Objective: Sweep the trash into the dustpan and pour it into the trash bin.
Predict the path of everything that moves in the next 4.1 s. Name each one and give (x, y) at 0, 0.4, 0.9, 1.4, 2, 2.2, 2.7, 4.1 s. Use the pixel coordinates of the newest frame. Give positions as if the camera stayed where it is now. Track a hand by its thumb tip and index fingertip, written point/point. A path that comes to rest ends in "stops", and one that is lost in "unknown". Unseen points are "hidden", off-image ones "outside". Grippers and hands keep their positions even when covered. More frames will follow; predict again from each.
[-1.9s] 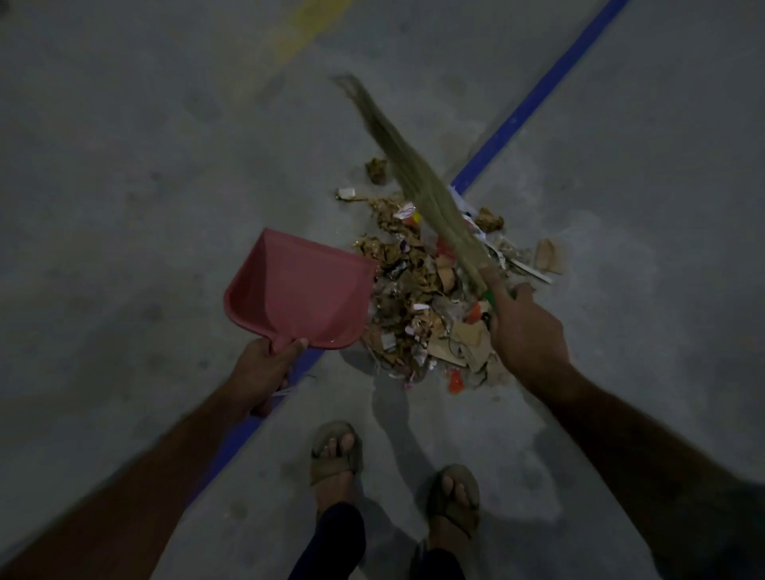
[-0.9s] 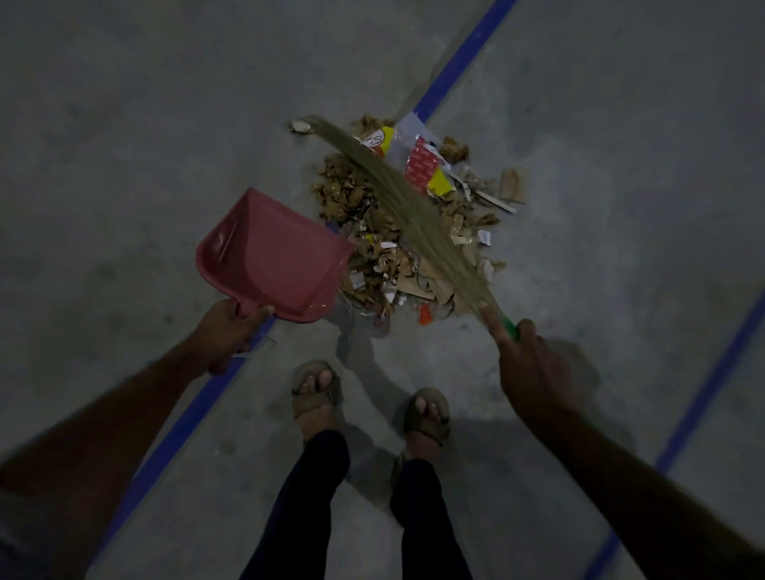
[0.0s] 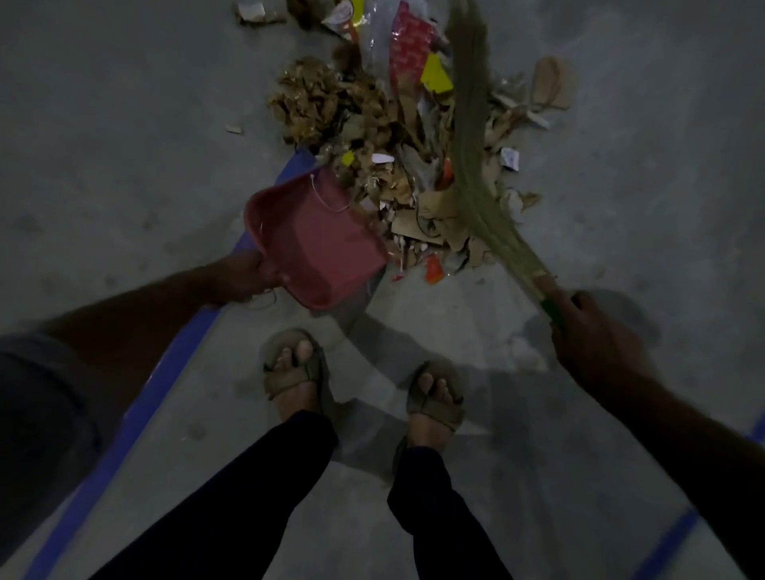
red plastic dustpan: (317, 239) (342, 245) (347, 275) hidden hidden hidden hidden hidden
grass broom with green handle: (480, 203) (428, 249) (438, 268) hidden hidden hidden hidden hidden
pile of paper and cardboard scraps: (400, 138) (418, 169) (422, 203) hidden hidden hidden hidden hidden
left hand: (289, 278)/(274, 283) (343, 279)/(337, 280) (357, 338)/(354, 337) unknown
right hand: (557, 328)/(546, 279) (528, 379)/(516, 333) (569, 505)/(565, 423) unknown

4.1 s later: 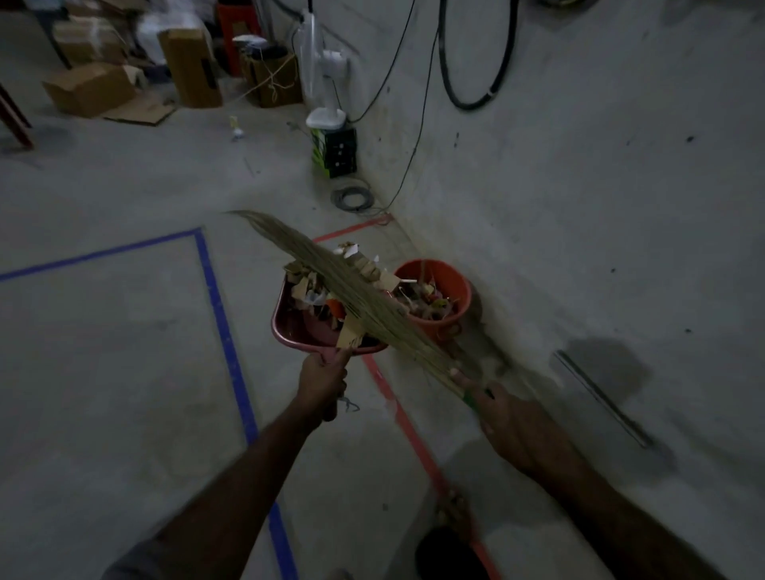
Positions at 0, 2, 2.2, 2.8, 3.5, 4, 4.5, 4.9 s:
red plastic dustpan: (320, 321) hidden (434, 253) (408, 231) (266, 472) outside outside outside
grass broom with green handle: (368, 306) hidden (472, 239) (426, 207) (268, 405) outside outside outside
pile of paper and cardboard scraps: (337, 289) outside stops

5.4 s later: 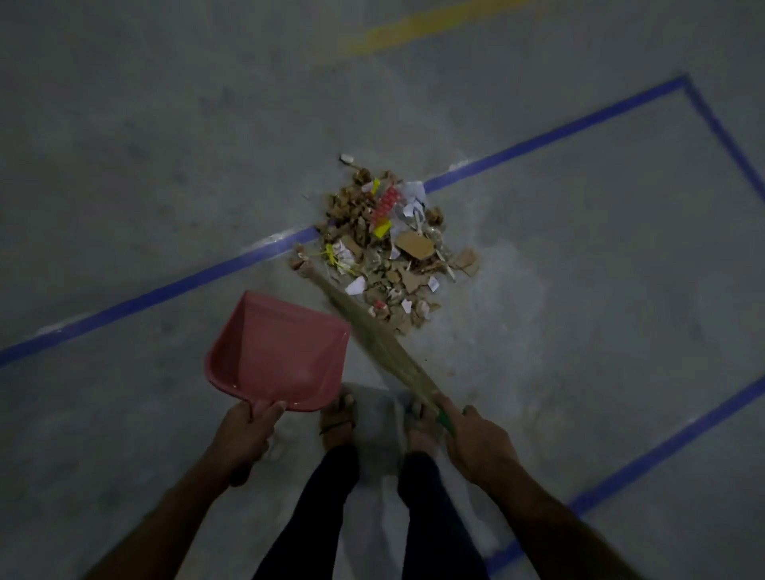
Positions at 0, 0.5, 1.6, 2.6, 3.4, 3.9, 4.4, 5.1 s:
red plastic dustpan: (280, 353) (327, 327) (379, 292) (415, 298) (506, 501) hidden hidden hidden
grass broom with green handle: (380, 342) (420, 330) (445, 269) (463, 319) (673, 563) hidden hidden hidden
pile of paper and cardboard scraps: (382, 245) (382, 243) (378, 250) (398, 272) (416, 269) (472, 402) outside outside
left hand: (281, 404)/(269, 421) (325, 365)/(317, 375) (373, 308)/(366, 311) (414, 332)/(406, 342) (502, 576)/outside outside unknown
right hand: (443, 427)/(439, 387) (482, 399)/(476, 367) (502, 317)/(490, 295) (531, 457)/(524, 400) outside unknown

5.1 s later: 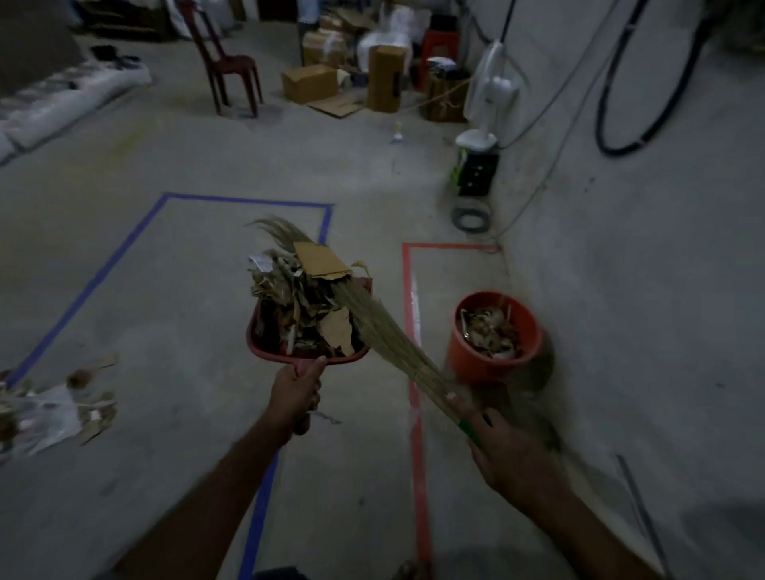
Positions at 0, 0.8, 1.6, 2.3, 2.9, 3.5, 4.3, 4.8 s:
red plastic dustpan: (307, 324) (458, 277) (478, 302) (473, 298) (469, 311) (467, 309) (485, 257) (393, 245)
grass broom with green handle: (375, 326) (504, 286) (543, 312) (528, 292) (510, 319) (518, 325) (519, 222) (418, 211)
pile of paper and cardboard scraps: (304, 300) (454, 280) (493, 312) (498, 315) stops
left hand: (323, 361)/(308, 381) (465, 300)/(456, 309) (491, 320)/(484, 322) (478, 313)/(470, 321) (470, 329)/(467, 333) (468, 326)/(461, 329) (491, 281)/(487, 289) (413, 271)/(415, 283)
right hand: (473, 453)/(456, 391) (554, 381)/(550, 339) (584, 375)/(571, 353) (558, 344)/(552, 318) (530, 353)/(530, 341) (532, 362)/(536, 352) (565, 308)/(568, 273) (496, 286)/(490, 253)

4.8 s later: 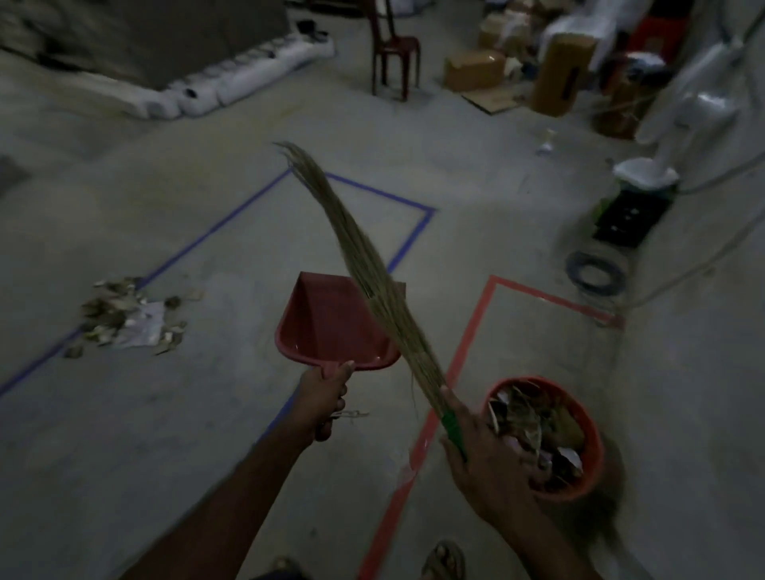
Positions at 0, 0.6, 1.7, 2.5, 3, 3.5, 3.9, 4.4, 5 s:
red plastic dustpan: (337, 322) (63, 353) outside (12, 330) (30, 313) outside outside (32, 352) (70, 320)
grass broom with green handle: (378, 292) (92, 313) outside (120, 317) (119, 293) (79, 295) (71, 289) (111, 294) (97, 315)
pile of paper and cardboard scraps: (126, 318) (126, 318) (126, 318) (126, 318) (109, 309) (105, 306) (105, 306) (102, 311) (89, 310)
left hand: (351, 363)/(339, 381) (96, 390)/(81, 411) outside (16, 346)/(7, 351) (36, 327)/(29, 331) (2, 332)/outside outside (17, 362)/(15, 370) (70, 330)/(65, 330)
right hand: (442, 435)/(453, 385) (207, 429)/(190, 372) (60, 292)/(50, 265) (145, 313)/(143, 308) (149, 294)/(142, 287) (113, 301)/(108, 290) (87, 311)/(89, 297) (122, 315)/(123, 303) (107, 335)/(107, 325)

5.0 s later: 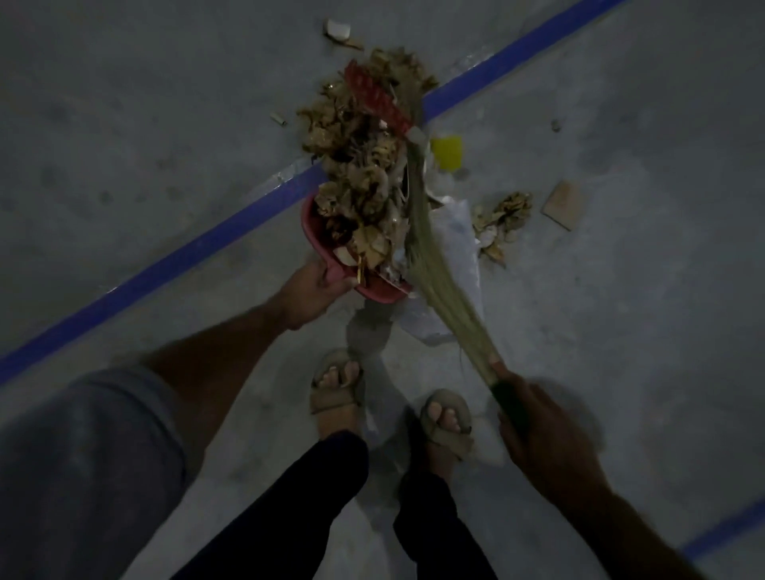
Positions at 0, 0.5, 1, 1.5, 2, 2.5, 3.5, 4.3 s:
red plastic dustpan: (356, 245) (431, 297) hidden hidden hidden hidden hidden outside
grass broom with green handle: (436, 270) (621, 309) hidden hidden hidden hidden hidden outside
pile of paper and cardboard scraps: (368, 179) (398, 174) hidden hidden hidden hidden hidden outside
left hand: (355, 280)/(346, 280) (448, 405)/(427, 456) unknown
right hand: (497, 418)/(493, 369) outside unknown

